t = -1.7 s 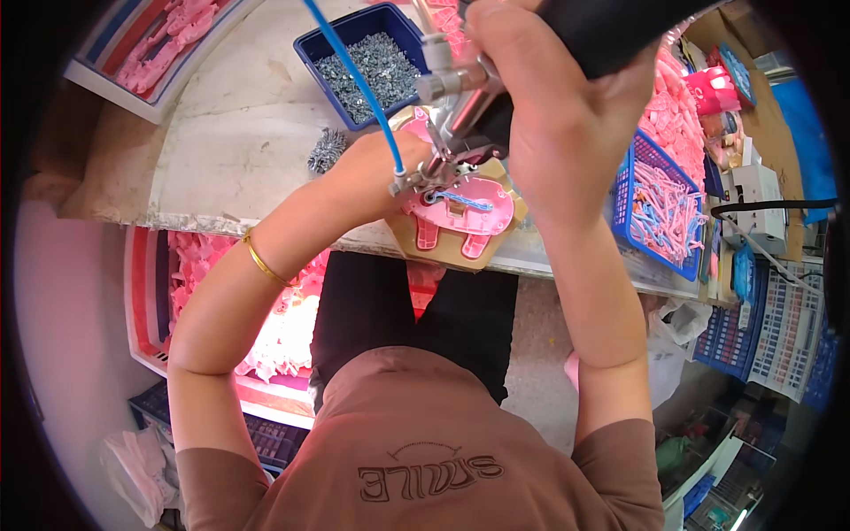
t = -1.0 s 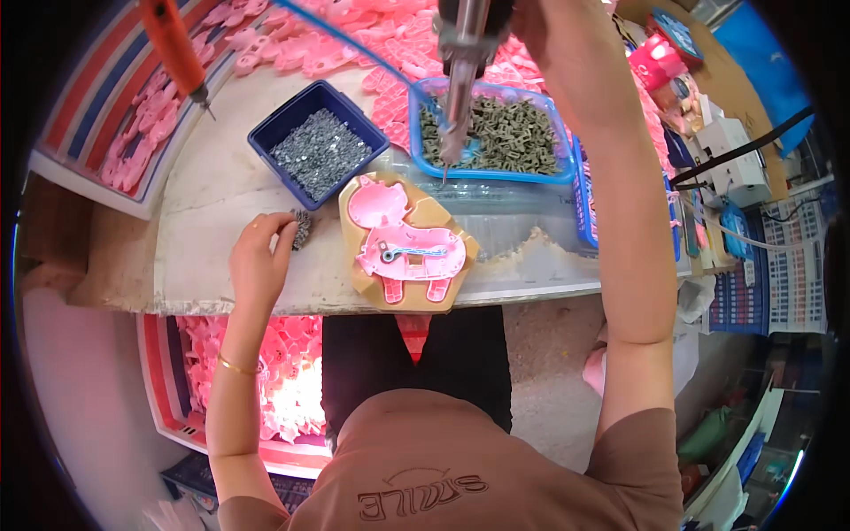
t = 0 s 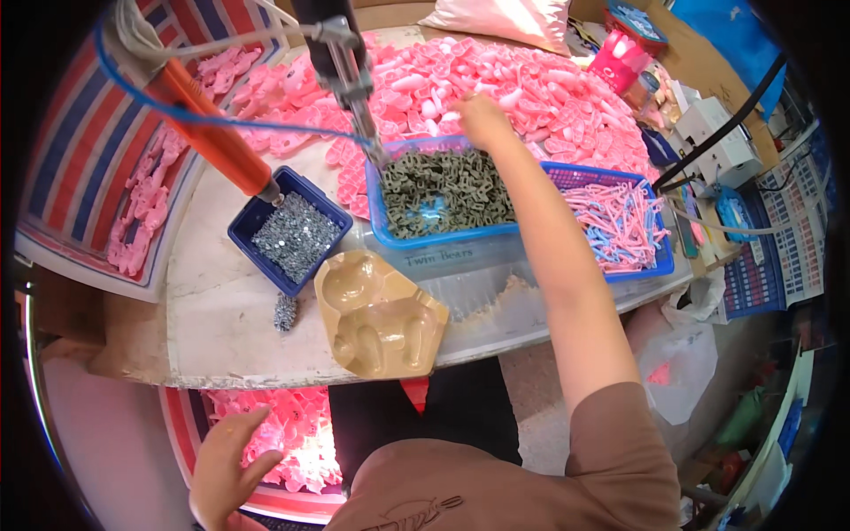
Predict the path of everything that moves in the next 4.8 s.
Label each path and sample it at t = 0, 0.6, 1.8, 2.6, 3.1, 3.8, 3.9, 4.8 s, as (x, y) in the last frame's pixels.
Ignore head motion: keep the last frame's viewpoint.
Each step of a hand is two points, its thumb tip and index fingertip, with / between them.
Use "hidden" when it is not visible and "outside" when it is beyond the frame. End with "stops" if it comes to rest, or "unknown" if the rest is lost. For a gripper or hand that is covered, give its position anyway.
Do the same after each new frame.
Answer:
pink toy leg piece: hidden (439, 260) (384, 331) (388, 338) (416, 334) hidden hidden hidden
pink toy leg piece: hidden hidden hidden hidden (406, 252) (372, 344) (375, 345) (377, 350)
left hand: (271, 455)/(257, 416) (431, 333)/(444, 296) (391, 362)/(390, 336) (395, 376)/(398, 350) (417, 372)/(421, 346) (328, 383)/(323, 375) (275, 340)/(270, 332) (221, 200)/(218, 190)
right hand: (457, 120)/(448, 110) (442, 261)/(427, 249) (439, 100)/(446, 92) (438, 72)/(436, 58) (436, 257)/(409, 238) (390, 374)/(377, 348) (391, 369)/(379, 345) (393, 355)/(388, 345)

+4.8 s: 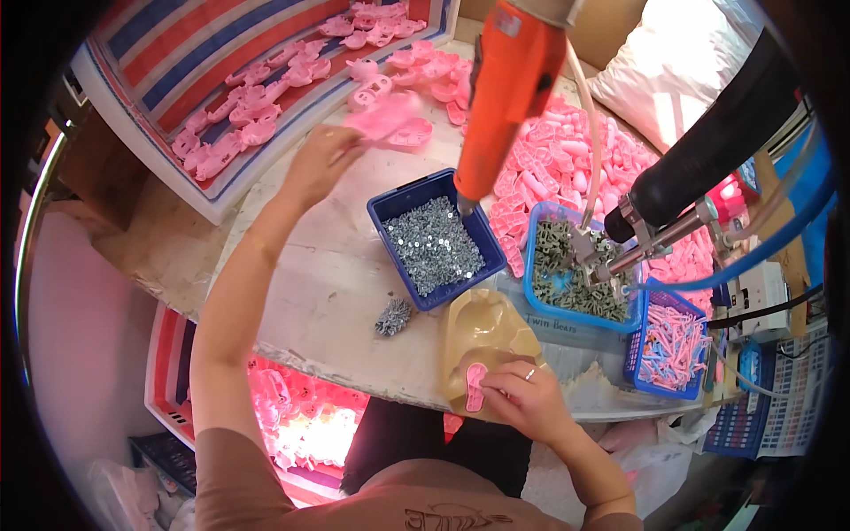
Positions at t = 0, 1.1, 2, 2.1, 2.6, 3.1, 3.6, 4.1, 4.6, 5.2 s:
pink toy body shell: (382, 117) (498, 362) (494, 355) stops
small dark olive plastic clip: hidden hidden hidden hidden hidden (517, 364) (518, 382) (520, 379) (518, 385) (497, 380)
thin pink plastic lever: hidden hidden hidden hidden hidden hidden hidden (550, 383) (539, 388) (514, 385)
left hand: (360, 159)/(361, 146) (477, 390)/(499, 343) (476, 388)/(492, 348) (473, 389)/(487, 351) (509, 379)/(524, 331) (511, 368)/(519, 355) (509, 373)/(515, 366) (519, 363)/(518, 366) (518, 371)/(513, 376) (498, 361)/(500, 358)
right hand: (486, 394)/(487, 385) (519, 395)/(533, 353) (559, 286)/(564, 278) (542, 274)/(552, 270) (560, 308)/(555, 305) (660, 334)/(662, 331) (665, 322)/(666, 321) (561, 395)/(563, 379) (542, 400)/(548, 387) (510, 386)/(513, 375)

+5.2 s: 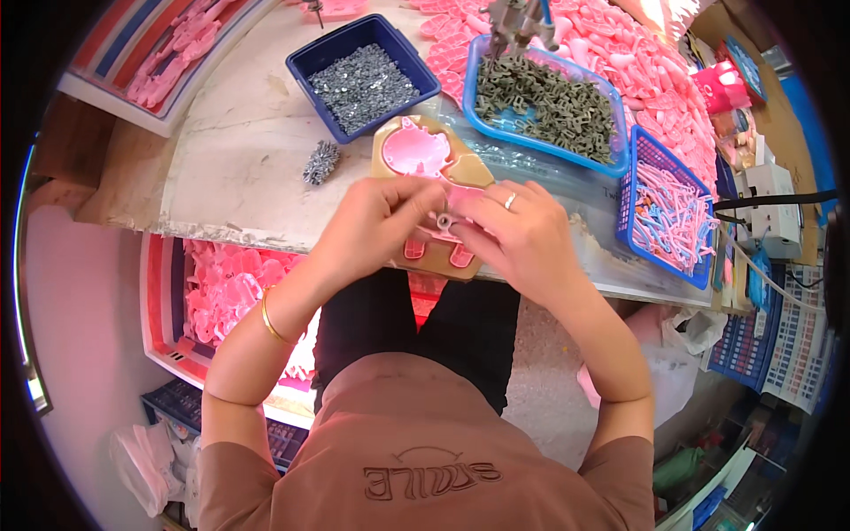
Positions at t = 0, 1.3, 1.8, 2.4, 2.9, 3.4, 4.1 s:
small dark olive plastic clip: (440, 219) hidden hidden hidden (420, 206) stops
thin pink plastic lever: (460, 223) hidden (444, 212) (446, 208) (454, 211) stops
left hand: (438, 194)/(447, 198) (402, 241)/(419, 213) (412, 239)/(418, 214) (411, 237)/(421, 211) (390, 184)/(388, 163) (378, 108)/(376, 108) (399, 97)/(401, 91)
right hand: (460, 229)/(459, 212) (437, 215)/(433, 204) (465, 220)/(461, 191) (474, 212)/(475, 202) (384, 90)/(404, 29) outside outside

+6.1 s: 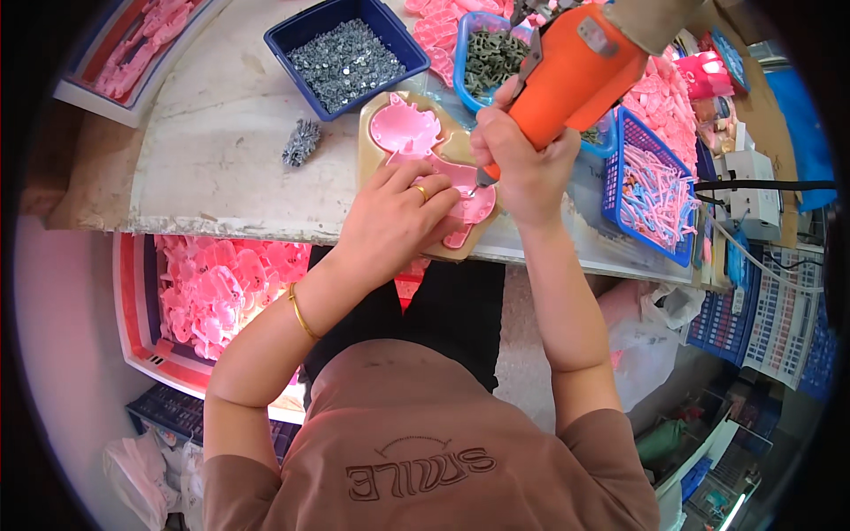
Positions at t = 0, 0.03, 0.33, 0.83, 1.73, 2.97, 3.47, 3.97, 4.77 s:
black pneumatic screwdriver with metal feeder: hidden hidden hidden outside (557, 38) outside stops
orange electric screwdriver: (571, 77) (572, 77) (550, 54) outside stops
pink toy leg piece: hidden hidden hidden hidden hidden hidden (499, 176) (458, 182) (442, 203)
left hand: (447, 220)/(450, 198) (447, 220)/(450, 197) (445, 224)/(450, 195) (431, 226)/(435, 188) (429, 225)/(431, 189) (380, 283)/(391, 240) (473, 218)/(507, 177) (439, 231)/(461, 191) (427, 252)/(449, 213)
right hand: (485, 111)/(494, 94) (482, 111)/(492, 95) (473, 100)/(481, 70) unknown

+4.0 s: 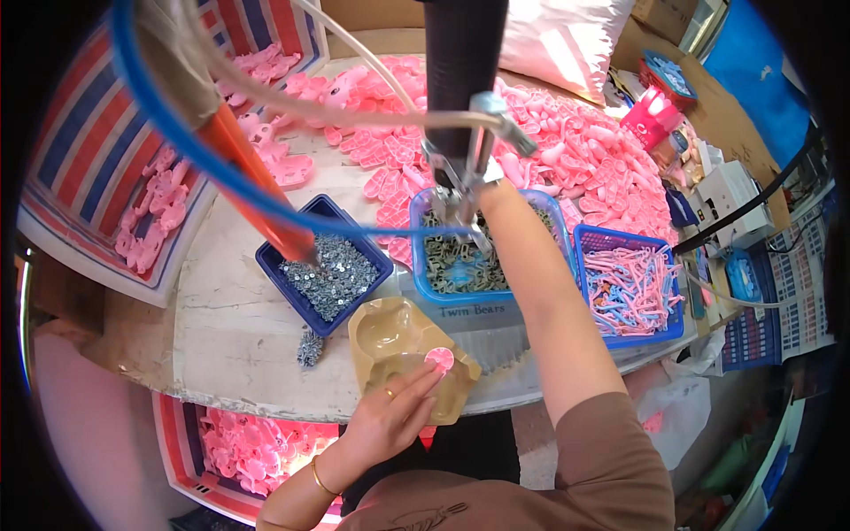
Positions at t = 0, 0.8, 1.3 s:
pink toy leg piece: (438, 362) (431, 379) (451, 388)
left hand: (432, 402)/(441, 372) (427, 417)/(436, 388) (447, 430)/(455, 403)
right hand: (442, 157)/(434, 154) (442, 118)/(435, 100) (500, 106)/(502, 97)

